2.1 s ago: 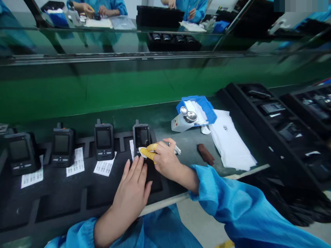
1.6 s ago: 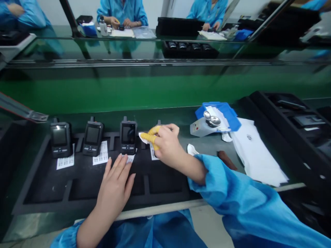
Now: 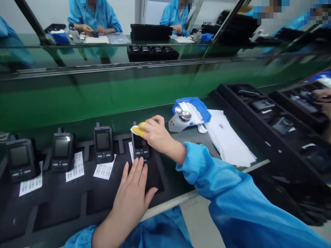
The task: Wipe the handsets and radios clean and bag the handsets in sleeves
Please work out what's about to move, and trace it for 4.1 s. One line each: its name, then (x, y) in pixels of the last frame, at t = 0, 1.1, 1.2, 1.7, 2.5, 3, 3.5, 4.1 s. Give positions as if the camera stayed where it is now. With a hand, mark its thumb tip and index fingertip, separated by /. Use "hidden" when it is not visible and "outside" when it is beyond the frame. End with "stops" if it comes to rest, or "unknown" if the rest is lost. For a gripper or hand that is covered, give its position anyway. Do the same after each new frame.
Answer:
small white wipe: (134, 130) (96, 133) (96, 136) (101, 150) (52, 161) (56, 162) (14, 149) (14, 170)
left hand: (153, 183)/(147, 166) (112, 183)/(109, 167) (113, 182)/(110, 167) (114, 183)/(111, 167) (78, 183)/(68, 170) (77, 184)/(67, 170) (41, 189)/(32, 176) (46, 188)/(36, 176)
right hand: (139, 133)/(135, 133) (105, 133)/(102, 136) (105, 142)/(102, 142) (110, 149)/(106, 150) (61, 161)/(65, 160) (67, 163)/(66, 164) (23, 145)/(30, 147) (21, 170)/(30, 169)

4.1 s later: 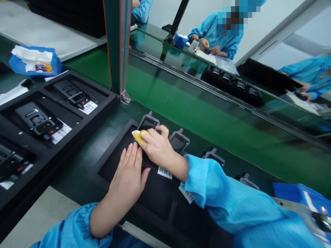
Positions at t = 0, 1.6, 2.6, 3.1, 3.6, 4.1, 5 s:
small white wipe: (136, 134) (132, 151) (272, 243) outside stops
white translucent sleeve with recycling logo: outside outside outside outside outside outside (213, 230)
left hand: (146, 166)/(141, 148) (128, 160)/(121, 138) unknown
right hand: (140, 138)/(139, 138) (135, 158)/(135, 158) outside outside unknown

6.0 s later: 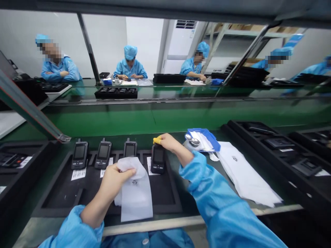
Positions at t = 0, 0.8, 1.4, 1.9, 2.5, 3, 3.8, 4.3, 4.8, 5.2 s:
black handset: (158, 158) (163, 151) (159, 145) (162, 154) (165, 151) (172, 149) (170, 156) hidden hidden hidden
white translucent sleeve with recycling logo: (136, 187) (140, 192) (140, 190) (142, 193) (153, 176) (165, 167) (194, 162) (159, 174) (154, 171) (154, 173)
white translucent sleeve with recycling logo: (118, 195) (118, 195) (118, 195) (118, 195) (118, 195) (118, 195) (118, 195) (118, 195) (128, 184) (127, 186)
left hand: (137, 171)/(134, 170) (148, 176)/(143, 175) (148, 171)/(144, 171) (149, 170)/(146, 176) (145, 156)/(149, 153) (149, 148)/(152, 146) (159, 135)/(167, 134) (122, 164)/(116, 160) (120, 177)/(115, 182) (116, 173)/(112, 179)
right hand: (152, 141)/(155, 146) (180, 129)/(172, 132) (183, 117)/(176, 124) (173, 130)/(170, 137) (168, 130)/(167, 137) (180, 126)/(177, 133) (165, 173)/(154, 142) (156, 160)/(154, 160) (144, 144)/(144, 138) (127, 140)/(128, 143)

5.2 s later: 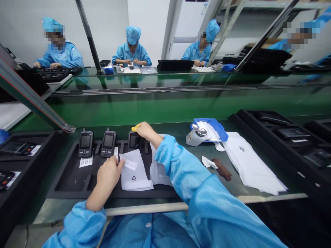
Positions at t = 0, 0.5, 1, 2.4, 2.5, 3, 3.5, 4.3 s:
black handset: (134, 141) (136, 143) (153, 131) (152, 121) (151, 125) (150, 126) (151, 132) (154, 135)
white translucent sleeve with recycling logo: (133, 172) (133, 173) (134, 171) (136, 161) (135, 161) (139, 160) (142, 160) (143, 157)
left hand: (122, 160)/(118, 166) (122, 162)/(123, 166) (126, 164)/(124, 167) (136, 153)/(133, 156) (134, 152)/(132, 158) (138, 151)/(137, 153) (135, 148)/(139, 144) (134, 142)/(142, 145)
right hand: (132, 130)/(133, 132) (133, 131)/(137, 135) (152, 107)/(157, 115) (159, 93)/(158, 103) (159, 96)/(158, 105) (162, 94)/(160, 101) (150, 109)/(151, 117) (150, 109)/(151, 116)

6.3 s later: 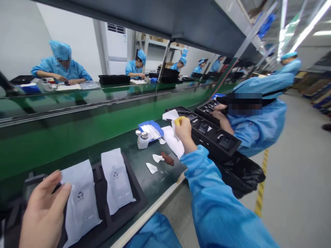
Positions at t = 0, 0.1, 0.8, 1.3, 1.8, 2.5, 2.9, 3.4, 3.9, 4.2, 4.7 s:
black handset: (34, 186) (34, 186) (34, 186) (40, 186) (8, 168) outside outside outside outside outside outside
white translucent sleeve with recycling logo: (172, 121) (153, 118) outside outside outside outside outside outside outside outside outside
left hand: (69, 180)/(60, 172) (71, 174)/(69, 170) (26, 230)/(35, 231) outside/(0, 243) outside outside/(10, 239) (3, 241)/(15, 236) (14, 240)/(20, 239) (5, 237)/(24, 233) outside/(24, 226) outside/(20, 229)
right hand: (174, 122)/(174, 121) (158, 123)/(156, 122) outside/(22, 239) (25, 176)/(36, 171) (8, 135)/(12, 138) outside outside outside outside outside outside

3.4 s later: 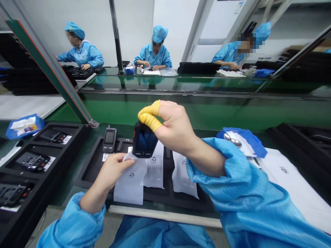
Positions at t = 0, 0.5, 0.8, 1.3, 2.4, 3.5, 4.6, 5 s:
black handset: (145, 139) (143, 137) (142, 136) (147, 137) (142, 148) (145, 143) hidden hidden
white translucent sleeve with recycling logo: (131, 176) (134, 174) (140, 173) (141, 173) (136, 159) (140, 154) (131, 144) (137, 159)
left hand: (138, 161)/(135, 162) (139, 157)/(136, 160) (133, 156)/(137, 156) (138, 156)/(137, 157) (132, 134)/(139, 131) (130, 136)/(135, 138) (100, 129)/(121, 127) (135, 149)/(132, 151)
right hand: (140, 115)/(136, 119) (143, 113)/(138, 115) (147, 110)/(143, 113) (150, 111)/(145, 114) (142, 130)/(138, 132) (143, 123)/(141, 125) (134, 134)/(137, 133) (160, 137)/(161, 124)

